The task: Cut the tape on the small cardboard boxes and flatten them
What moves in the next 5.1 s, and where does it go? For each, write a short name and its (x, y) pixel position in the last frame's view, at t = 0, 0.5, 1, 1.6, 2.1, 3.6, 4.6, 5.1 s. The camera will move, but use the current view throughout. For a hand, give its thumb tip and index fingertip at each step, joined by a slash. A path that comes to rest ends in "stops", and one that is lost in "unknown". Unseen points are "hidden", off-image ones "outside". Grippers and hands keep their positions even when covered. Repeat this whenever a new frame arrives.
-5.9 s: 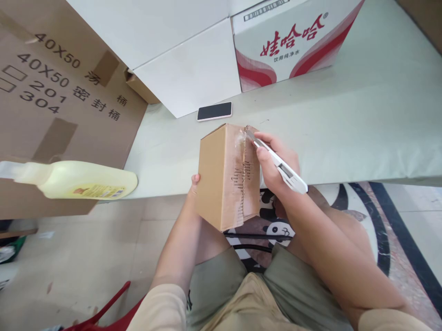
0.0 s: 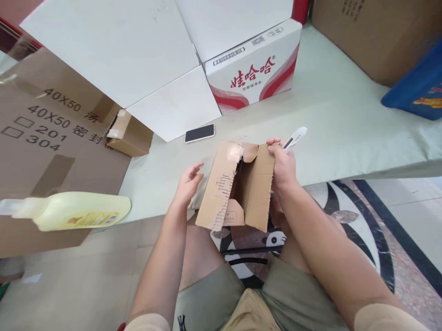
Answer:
small brown cardboard box: (235, 186) (233, 185) (219, 181) (228, 182) stops
left hand: (205, 173)/(203, 165) (235, 169)/(232, 134) (193, 154)/(191, 158) (170, 192)/(167, 192) (217, 227)/(214, 233) (228, 228)/(226, 235) (221, 229)/(220, 227) (217, 225)/(215, 225)
right hand: (269, 149)/(271, 145) (265, 148)/(268, 145) (262, 147)/(265, 145) (265, 145)/(267, 145) stops

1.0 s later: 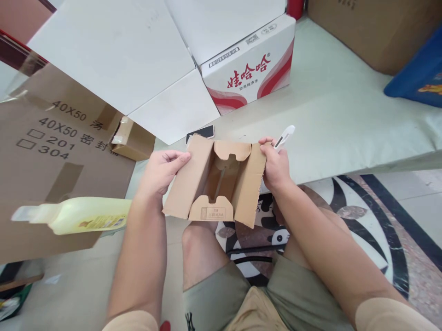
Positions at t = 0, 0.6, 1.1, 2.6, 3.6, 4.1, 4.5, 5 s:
small brown cardboard box: (218, 181) (227, 182) stops
left hand: (191, 156)/(190, 160) (171, 193)/(169, 194) (219, 226)/(217, 233) (229, 227)/(228, 234) (223, 228)/(222, 226) (218, 225)/(217, 225) (221, 227)/(217, 227) (219, 228)/(221, 228)

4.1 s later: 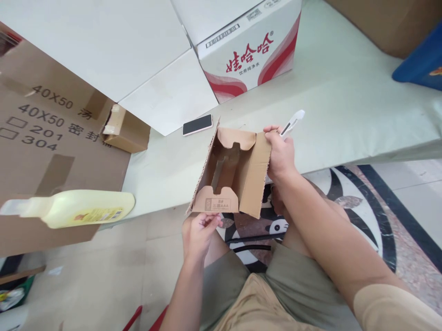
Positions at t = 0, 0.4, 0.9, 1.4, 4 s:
small brown cardboard box: (229, 172) (230, 169) (230, 172) (232, 165) (196, 182)
white utility knife: (290, 125) (290, 125) (289, 125) (290, 125) (262, 142)
left hand: (219, 216)/(217, 216) (221, 218)/(217, 218) (219, 219)/(221, 219) (212, 215)/(209, 204) (156, 215)/(151, 189)
right hand: (263, 129)/(267, 132) (263, 129)/(267, 133) (263, 130)/(267, 133) (264, 130)/(267, 133) (243, 146)/(245, 152)

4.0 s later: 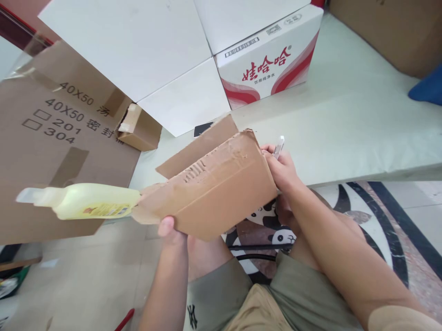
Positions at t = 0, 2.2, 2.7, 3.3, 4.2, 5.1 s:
small brown cardboard box: (211, 184) (225, 165) (218, 163) (212, 165) (211, 159) (216, 165)
white utility knife: (278, 149) (267, 150) (253, 162) (240, 171) (248, 166) (261, 152)
left hand: (172, 213)/(166, 187) (211, 176)/(204, 170) (204, 176)/(198, 173) (202, 177)/(198, 173) (184, 178)/(190, 171) (195, 177)/(192, 173)
right hand: (258, 152)/(259, 158) (259, 156)/(262, 163) (253, 170)/(242, 157) (242, 177)/(237, 155) (245, 172)/(237, 158) (256, 157)/(253, 158)

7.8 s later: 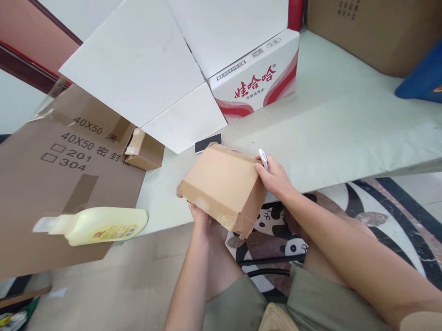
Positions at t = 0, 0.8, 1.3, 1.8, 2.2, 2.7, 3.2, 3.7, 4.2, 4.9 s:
small brown cardboard box: (222, 188) (221, 190) (216, 194) (219, 166) (221, 154) (224, 172) (232, 181) (234, 193) (230, 176) (190, 177)
white utility knife: (264, 161) (259, 166) (255, 168) (262, 163) (266, 165) (261, 166) (255, 174) (255, 170) (260, 163) (259, 173)
right hand: (256, 165)/(255, 161) (251, 169)/(251, 174) (244, 179)/(242, 166) (246, 175)/(250, 162) (248, 179)/(255, 152) (251, 171)/(260, 177) (255, 181)/(259, 175) (252, 181)/(253, 169) (249, 173)/(245, 164) (246, 171)/(241, 166)

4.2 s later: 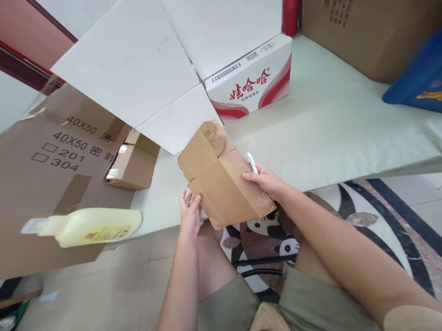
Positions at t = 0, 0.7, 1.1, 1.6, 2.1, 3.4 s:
small brown cardboard box: (224, 177) (185, 179) (191, 160) (224, 146) hidden hidden
white utility knife: (253, 165) (251, 175) (255, 180) (259, 177) hidden (130, 186)
small brown cardboard box: (131, 167) (131, 167) (131, 167) (131, 167) (131, 167) (125, 175)
left hand: (199, 196)/(191, 190) (186, 199)/(186, 195) (187, 181)/(190, 177) (210, 164)/(216, 165) (207, 167)/(215, 172) (149, 199)/(148, 202)
right hand: (242, 175)/(238, 166) (238, 173)/(234, 168) (240, 168)/(243, 177) (244, 163)/(257, 165) unknown

